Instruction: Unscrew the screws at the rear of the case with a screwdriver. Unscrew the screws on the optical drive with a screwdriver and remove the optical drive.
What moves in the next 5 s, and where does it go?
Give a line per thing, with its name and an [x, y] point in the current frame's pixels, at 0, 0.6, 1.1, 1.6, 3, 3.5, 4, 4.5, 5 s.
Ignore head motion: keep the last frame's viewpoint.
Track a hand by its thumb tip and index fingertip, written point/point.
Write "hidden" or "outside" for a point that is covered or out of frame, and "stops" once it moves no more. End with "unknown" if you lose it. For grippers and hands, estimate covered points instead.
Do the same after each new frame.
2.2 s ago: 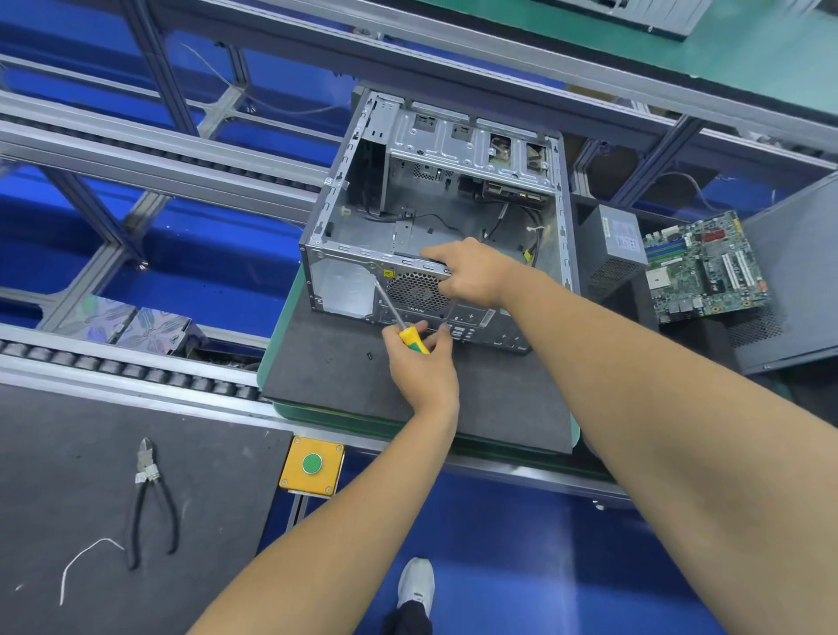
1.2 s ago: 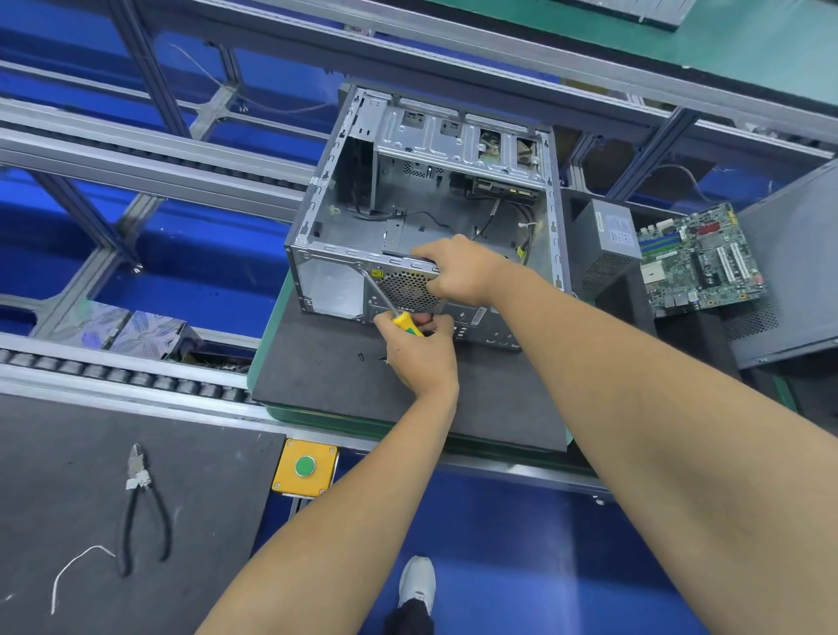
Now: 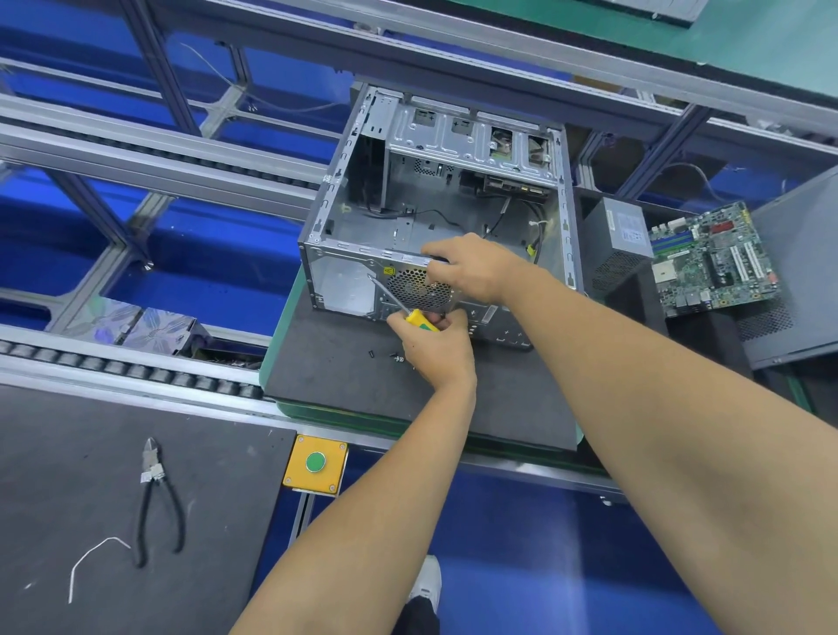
yellow and green screwdriver: [415, 317] [406, 320] [392, 324] [347, 324] [398, 202] [399, 210] [438, 181] [566, 166] [687, 272]
black square cooling fan: [420, 266] [421, 267] [422, 269] [417, 278] [441, 244] [467, 223] [493, 195] [632, 194] [711, 313]
left hand: [453, 315]/[423, 318] [448, 305]/[422, 317] [419, 320]/[404, 323] [366, 328]/[359, 329] [413, 211]/[396, 202] [412, 225]/[404, 205] [468, 187]/[446, 186] [606, 172]/[574, 172] [716, 289]/[689, 275]
right hand: [430, 266]/[436, 280] [431, 268]/[436, 284] [430, 268]/[441, 282] [432, 259]/[445, 275] [462, 228]/[457, 240] [504, 206]/[484, 206] [531, 204]/[511, 196] [657, 202]/[657, 212] [732, 329]/[716, 322]

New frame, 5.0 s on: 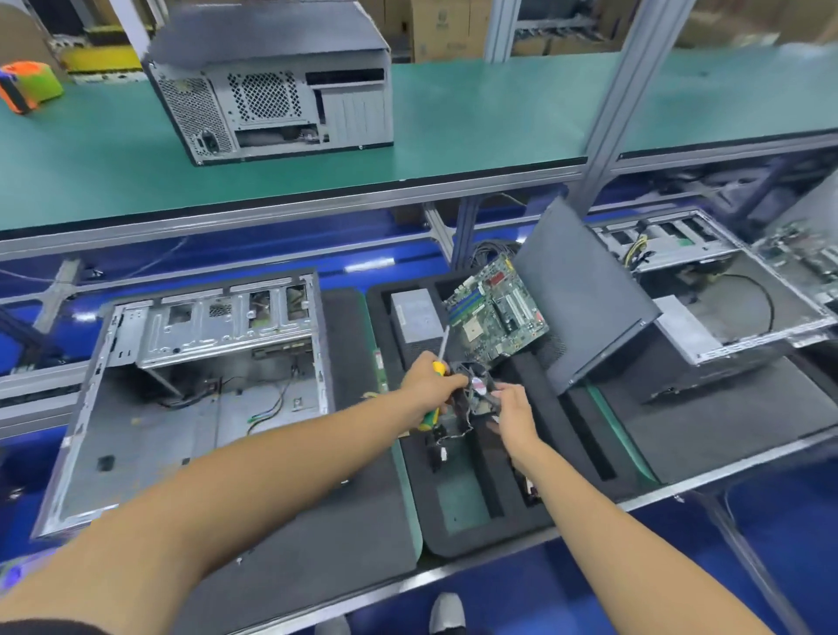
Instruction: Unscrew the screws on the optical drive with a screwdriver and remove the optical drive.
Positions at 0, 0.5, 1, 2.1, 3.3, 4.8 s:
yellow and green screwdriver: [440, 371] [499, 391] [464, 392] [245, 281] [230, 276] [224, 286]
black square cooling fan: [477, 393] [523, 430] [510, 408] hidden hidden hidden
left hand: [466, 377]/[442, 372] [521, 409]/[500, 400] [469, 375]/[467, 381] [234, 295]/[239, 297] [236, 296]/[239, 298] [246, 311]/[248, 307]
right hand: [501, 396]/[492, 391] [524, 436]/[531, 417] [495, 417]/[516, 399] [256, 267]/[257, 266] [209, 239]/[222, 240] [206, 269]/[196, 268]

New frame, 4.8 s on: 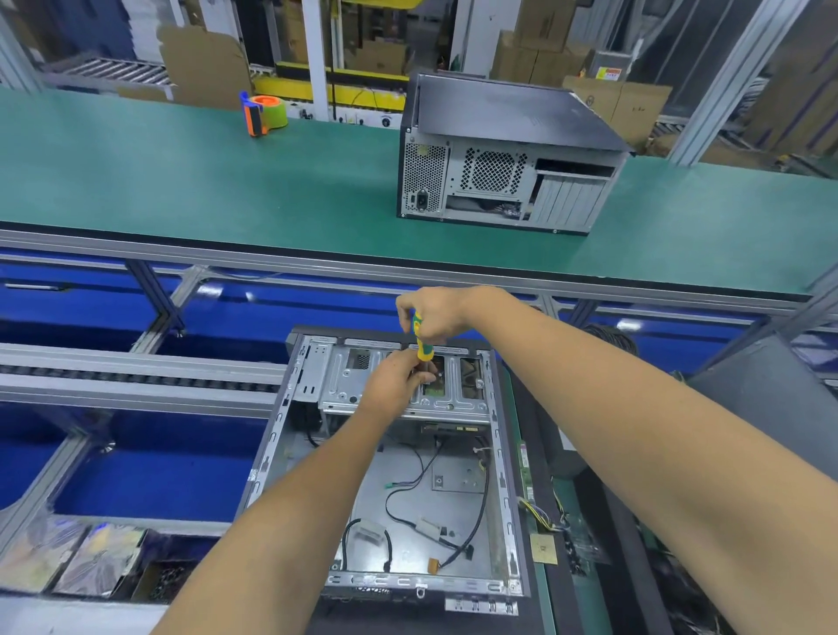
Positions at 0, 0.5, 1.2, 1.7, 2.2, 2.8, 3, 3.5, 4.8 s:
right hand: [425, 336]/[415, 332] [434, 325]/[421, 334] [425, 308]/[433, 307] [421, 315]/[430, 312] [429, 322]/[414, 330] [433, 325]/[421, 331] [425, 329]/[414, 318] [411, 306]/[432, 310] [427, 327]/[421, 321]

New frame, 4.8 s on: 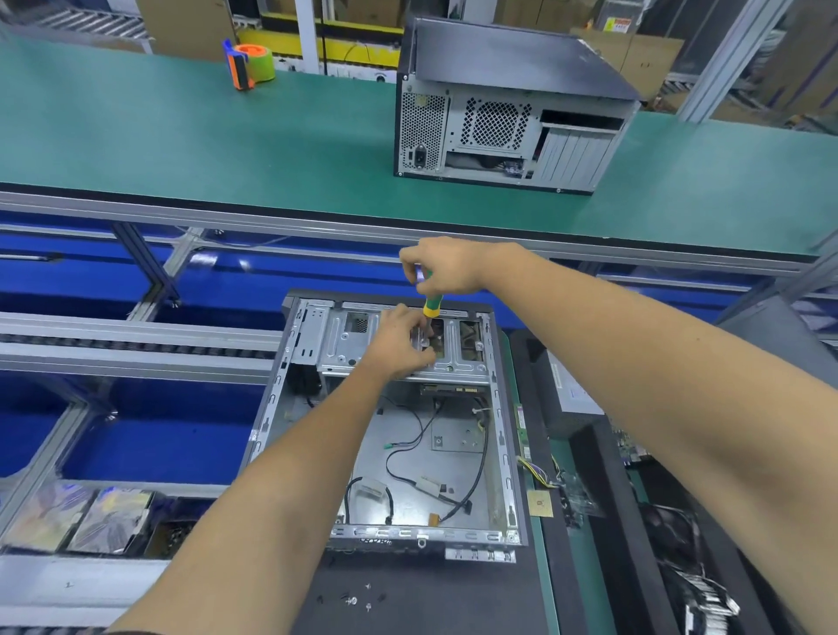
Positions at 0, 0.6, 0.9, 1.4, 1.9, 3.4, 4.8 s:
left hand: [431, 352]/[429, 337] [430, 349]/[420, 337] [427, 348]/[423, 336] [427, 341]/[423, 334] [422, 336]/[418, 330] [424, 352]/[422, 336] [423, 352]/[419, 338]

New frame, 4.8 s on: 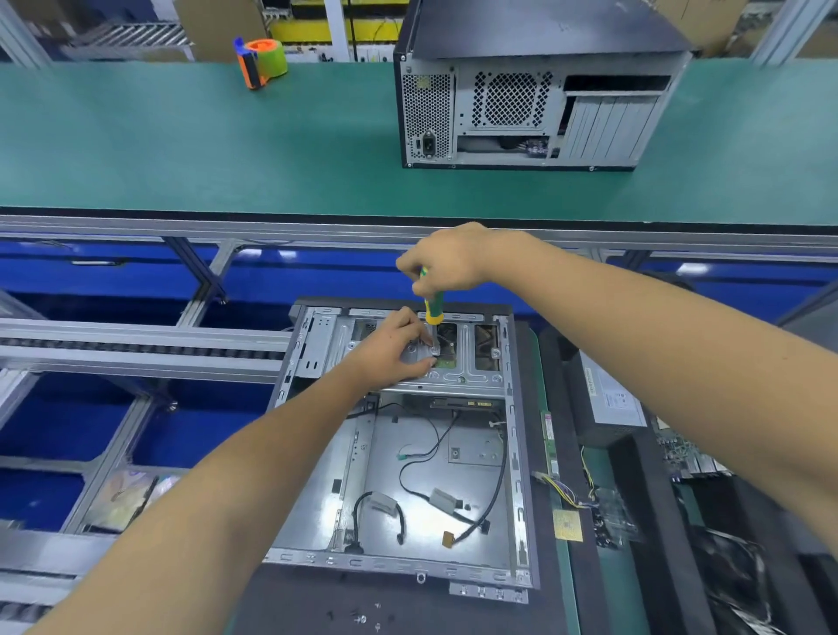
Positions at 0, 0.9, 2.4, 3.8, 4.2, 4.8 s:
yellow and green screwdriver: [433, 316] [443, 311] [458, 318] [452, 306] [443, 323] [439, 330]
left hand: [433, 361]/[429, 346] [433, 360]/[434, 344] [422, 343]/[420, 341] [432, 339]/[422, 346] [430, 351]/[431, 351] [440, 358]/[445, 362]
right hand: [430, 284]/[432, 287] [439, 290]/[441, 279] [455, 298]/[458, 287] [452, 281]/[453, 275] [441, 296]/[443, 290] [434, 302]/[437, 295]

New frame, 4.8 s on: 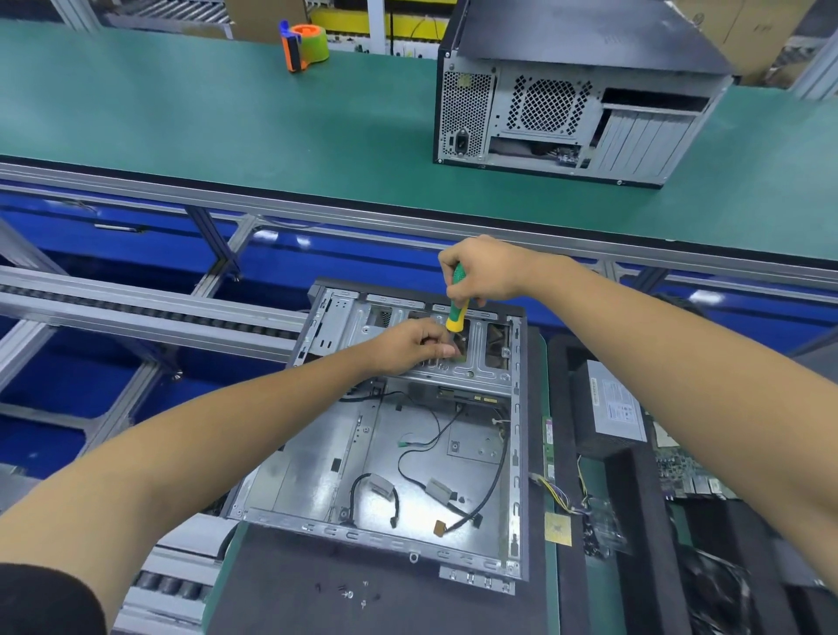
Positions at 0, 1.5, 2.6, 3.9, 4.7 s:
yellow and green screwdriver: [454, 322] [456, 331] stops
left hand: [452, 351]/[457, 355] [456, 357]/[447, 358] [456, 375]/[440, 363] [440, 365]/[441, 360] [445, 365]/[446, 357]
right hand: [453, 294]/[457, 288] [441, 287]/[464, 289] [430, 296]/[447, 301] [446, 289]/[453, 290] [466, 303]/[452, 303]

